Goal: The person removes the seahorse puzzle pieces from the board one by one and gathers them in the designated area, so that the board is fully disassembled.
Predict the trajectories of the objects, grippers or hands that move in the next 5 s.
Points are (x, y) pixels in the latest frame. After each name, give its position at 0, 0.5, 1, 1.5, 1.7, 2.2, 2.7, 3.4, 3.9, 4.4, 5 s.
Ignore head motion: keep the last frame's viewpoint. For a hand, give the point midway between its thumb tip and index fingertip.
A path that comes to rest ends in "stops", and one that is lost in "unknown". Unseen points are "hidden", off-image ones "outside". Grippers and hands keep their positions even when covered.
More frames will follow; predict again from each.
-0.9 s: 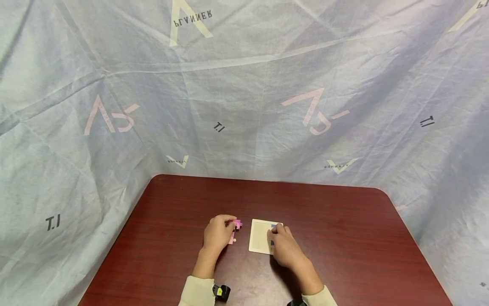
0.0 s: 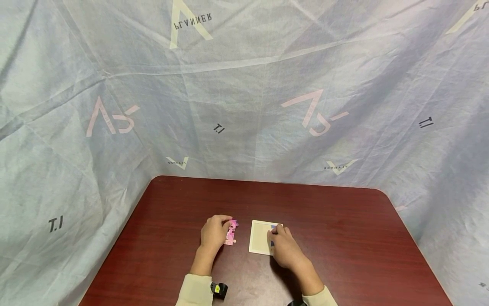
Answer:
left hand: (233, 220) (233, 219) (231, 217) (230, 219) (230, 219) (234, 220) (241, 219) (254, 228) (263, 235) (270, 241) (273, 247)

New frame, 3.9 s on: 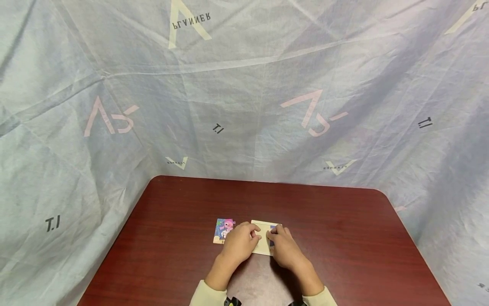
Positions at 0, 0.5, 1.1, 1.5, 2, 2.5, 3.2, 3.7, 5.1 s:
left hand: (262, 235) (269, 241) (272, 248) (273, 249) stops

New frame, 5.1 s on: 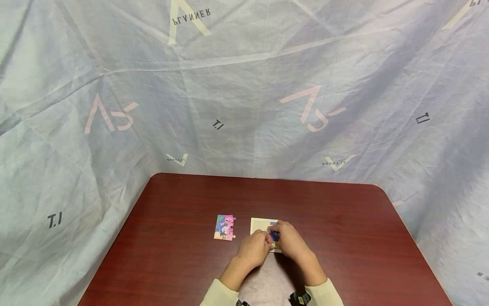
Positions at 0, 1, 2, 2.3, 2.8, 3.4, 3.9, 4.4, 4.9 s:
yellow, green and blue corner puzzle piece: (274, 243) (273, 243) (273, 243) (273, 243) (271, 244) (265, 244) (260, 244) (256, 242) (249, 241)
left hand: (274, 247) (272, 246) (272, 246) (273, 245) (271, 245) (264, 247) (259, 246) (253, 245) (249, 244)

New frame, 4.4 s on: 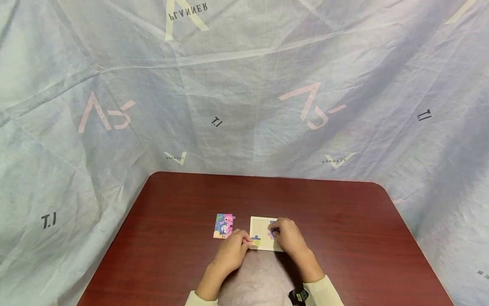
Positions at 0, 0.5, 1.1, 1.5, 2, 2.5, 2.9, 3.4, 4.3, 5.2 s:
yellow, green and blue corner puzzle piece: (255, 241) (249, 241) (241, 239) (239, 238) (237, 235) stops
left hand: (253, 244) (248, 243) (240, 242) (237, 240) (236, 238) (235, 238) (235, 237) (243, 238) (261, 240) (272, 236)

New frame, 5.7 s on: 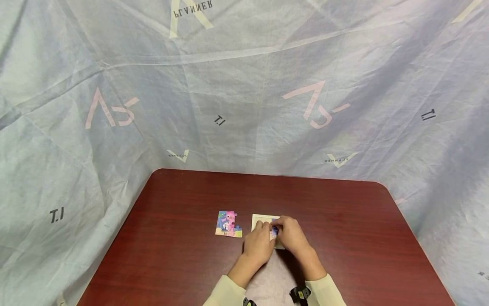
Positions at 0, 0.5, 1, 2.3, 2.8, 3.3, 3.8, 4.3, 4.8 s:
blue puzzle piece with pink tab: (274, 232) (274, 232) (273, 236) (274, 237) (273, 237) (270, 238) (263, 232) (255, 228) (246, 225)
left hand: (275, 235) (273, 235) (273, 238) (272, 238) (273, 238) (269, 238) (263, 234) (255, 230) (246, 227)

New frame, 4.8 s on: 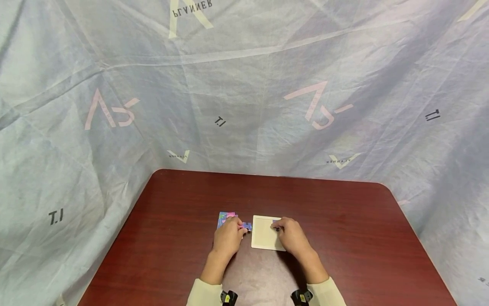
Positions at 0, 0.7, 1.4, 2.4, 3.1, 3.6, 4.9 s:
blue-purple corner puzzle piece: hidden hidden hidden (276, 224) (277, 225) (277, 225) (268, 236)
left hand: (247, 228) (240, 225) (241, 226) (273, 239) (277, 236) (277, 237) (269, 240)

